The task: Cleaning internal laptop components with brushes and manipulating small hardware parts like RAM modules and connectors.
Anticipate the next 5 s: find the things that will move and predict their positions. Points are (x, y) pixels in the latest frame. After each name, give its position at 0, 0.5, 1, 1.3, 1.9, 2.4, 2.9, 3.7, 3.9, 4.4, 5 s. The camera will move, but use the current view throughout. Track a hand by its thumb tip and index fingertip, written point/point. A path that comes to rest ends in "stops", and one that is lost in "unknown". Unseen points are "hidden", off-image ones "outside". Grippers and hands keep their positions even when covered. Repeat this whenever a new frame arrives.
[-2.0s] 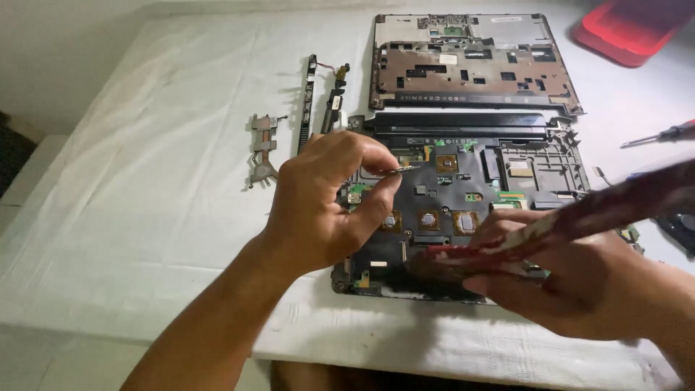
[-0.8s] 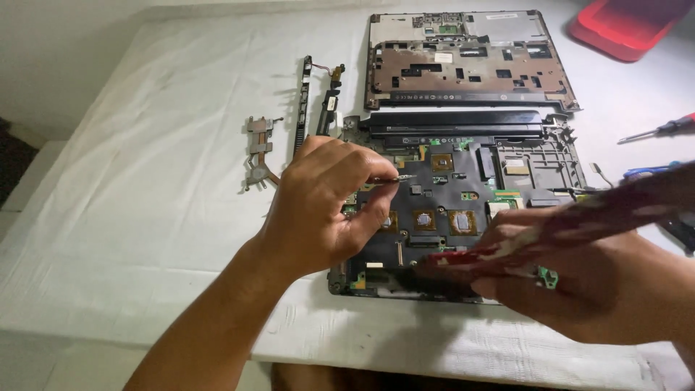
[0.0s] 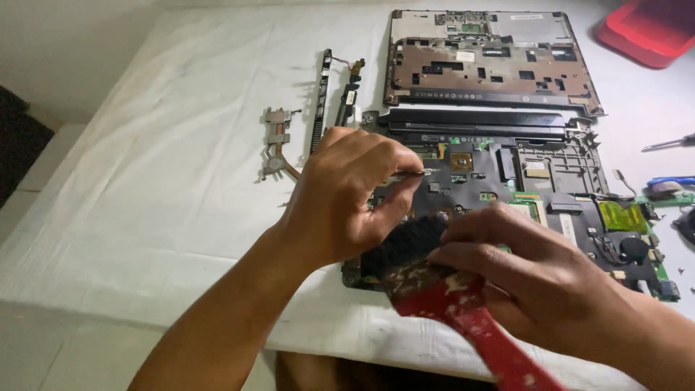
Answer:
red-handled paintbrush: (456, 304) (440, 271) (517, 224) (556, 223) (652, 191) (692, 182) (694, 191) (629, 227) (611, 234) (675, 217) (655, 245)
small wireless card with white label: (424, 172) (421, 173) (435, 215) (444, 239) (451, 229) (452, 230) (449, 223) (475, 248) (479, 243) (490, 229) (505, 212)
left hand: (413, 182)/(415, 174) (414, 185)/(414, 175) (413, 208)/(418, 192) (430, 246)/(439, 239) (432, 237)/(448, 228) (437, 237)/(447, 229) (441, 240)/(457, 220) (477, 263)/(477, 232) (503, 254)/(503, 248) (516, 242)/(528, 219) (495, 244)/(500, 159)
right hand: (477, 265)/(438, 257) (420, 305)/(423, 285) (504, 267)/(557, 280) (544, 266)/(533, 247) (654, 222)/(691, 238) outside (685, 222)/outside (627, 232)/(581, 230) (583, 251)/(579, 228) (628, 238)/(623, 202) (597, 265)/(580, 243)

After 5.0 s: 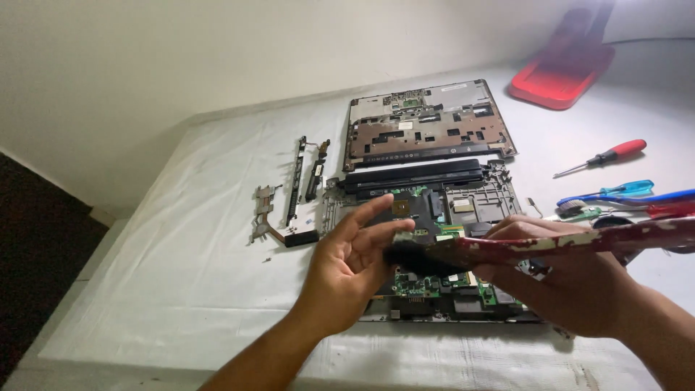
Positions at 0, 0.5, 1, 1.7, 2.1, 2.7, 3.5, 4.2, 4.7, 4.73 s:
red-handled paintbrush: (521, 249) (528, 236) (537, 232) (533, 222) (532, 217) (517, 230) (565, 180) (520, 210) (543, 204) (547, 204)
small wireless card with white label: (401, 238) (393, 240) (405, 241) (282, 246) (289, 266) (296, 264) (297, 261) stops
left hand: (398, 263)/(390, 201) (393, 250)/(388, 208) (400, 247)/(404, 241) (271, 254)/(283, 242) (273, 271)/(285, 264) (283, 276)/(293, 265) (350, 213)/(355, 201) (418, 304)/(415, 202) (424, 310)/(428, 213) (423, 310)/(429, 213)
right hand: (484, 270)/(474, 256) (495, 261)/(488, 246) (509, 257)/(510, 251) (519, 237)/(527, 228) (521, 240)/(536, 220) (499, 245)/(506, 230) (532, 199)/(558, 219) (496, 242)/(485, 220) (525, 225)/(551, 236) (525, 230)/(540, 228)

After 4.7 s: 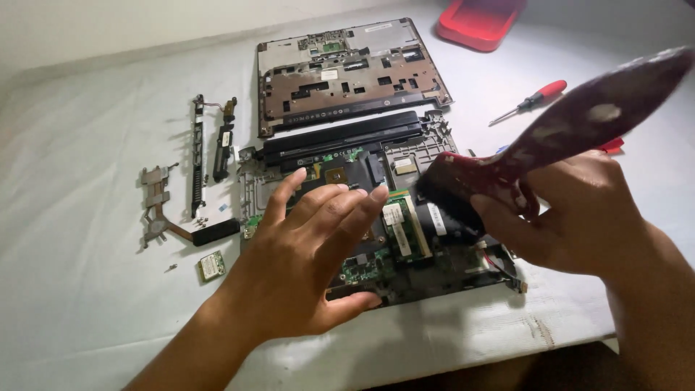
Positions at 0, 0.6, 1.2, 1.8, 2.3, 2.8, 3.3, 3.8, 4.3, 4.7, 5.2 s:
red-handled paintbrush: (505, 168) (503, 163) (511, 105) (510, 120) (514, 116) (493, 119) (500, 119) (574, 45) (516, 65) (510, 73) (510, 73)
screwdriver with red and black handle: (529, 103) (529, 103) (529, 103) (529, 103) (529, 103) (529, 103) (529, 103) (538, 103) (544, 103) (548, 103) (533, 99)
left hand: (377, 304)/(377, 197) (367, 288)/(384, 205) (377, 268)/(372, 223) (409, 265)/(392, 205) (403, 229)/(391, 253) (401, 230)/(398, 235) (415, 242)/(409, 246) (413, 267)/(407, 255) (402, 259)/(401, 258) (403, 263)/(400, 259) (404, 264)/(402, 257)
right hand: (483, 201)/(497, 196) (502, 196)/(519, 202) (487, 150)/(513, 144) (482, 134)/(501, 117) (476, 136)/(470, 140) (460, 142)/(452, 142) (467, 138)/(460, 140) (575, 60)/(580, 43) (517, 71)/(525, 67) (569, 72)/(553, 60) (531, 116)/(526, 99)

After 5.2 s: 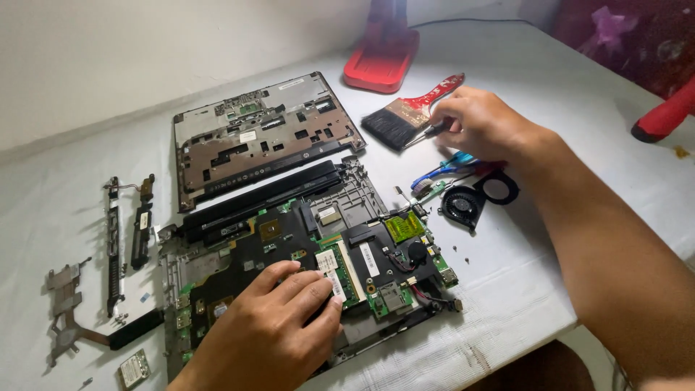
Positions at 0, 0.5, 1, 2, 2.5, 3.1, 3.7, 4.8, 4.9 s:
small translucent blue screwdriver: (456, 161) (440, 154) (437, 141) stops
small translucent red screwdriver: (486, 168) (486, 168) (481, 176) (323, 202) (278, 252) (316, 249) (315, 249) (313, 255) (314, 261)
left hand: (337, 316)/(335, 308) (339, 316)/(334, 310) (340, 318)/(338, 307) (305, 284)/(305, 304) (302, 294)/(302, 323) (314, 307)/(305, 337) (318, 312)/(308, 341) stops
right hand: (441, 142)/(434, 127) (454, 151)/(444, 149) (482, 179)/(471, 180) (365, 201)/(361, 182) (343, 255)/(332, 231) (347, 275)/(344, 255) (345, 274)/(342, 257) (342, 287)/(336, 275) (344, 286)/(338, 282)

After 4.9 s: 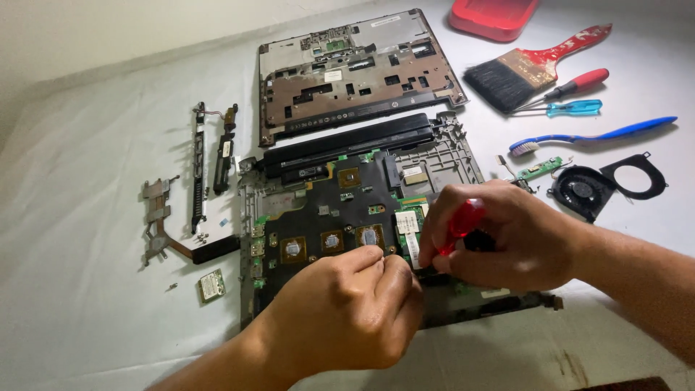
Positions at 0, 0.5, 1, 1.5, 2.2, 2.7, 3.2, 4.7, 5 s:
small translucent red screwdriver: (455, 231) (452, 186) (463, 197) (464, 202) (456, 199) (463, 188) stops
left hand: (406, 280)/(385, 311) (413, 284)/(385, 313) (407, 282)/(381, 313) (413, 276)/(417, 184) (416, 281)/(416, 180) (411, 281)/(430, 175) (435, 270)/(472, 262) (422, 279)/(393, 303) (411, 270)/(392, 298)
right hand: (435, 259)/(429, 254) (430, 212)/(437, 198) (430, 202)/(426, 202) (431, 206)/(429, 203) (426, 209)/(423, 202) (429, 204)/(429, 201) (428, 191)/(429, 199) (431, 190)/(434, 195) (429, 194)/(434, 204)

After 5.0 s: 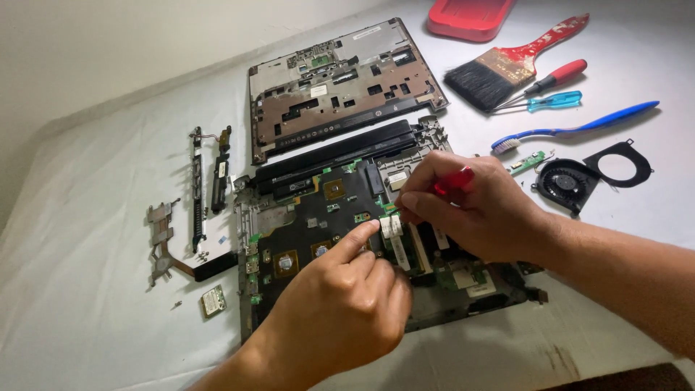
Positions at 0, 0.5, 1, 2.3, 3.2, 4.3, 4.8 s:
red-handled paintbrush: (516, 58) (516, 58) (516, 58) (516, 58) (516, 58) (516, 31) (494, 74)
small translucent red screwdriver: (440, 188) (435, 183) (442, 181) (595, 53) (563, 114) stops
green RAM module with white labels: (399, 242) (399, 242) (399, 242) (395, 246) (400, 249) (412, 262) (410, 264)
left hand: (391, 274)/(377, 302) (400, 271)/(383, 304) (368, 262)/(398, 281) (396, 262)/(384, 286) (395, 275)/(389, 273) (396, 276)/(392, 285) (402, 290)/(384, 313)
right hand: (405, 199)/(412, 209) (402, 202)/(400, 194) (403, 194)/(402, 192) (552, 70)/(558, 60) (585, 82)/(563, 84) (488, 54)/outside (508, 98)/(495, 58)

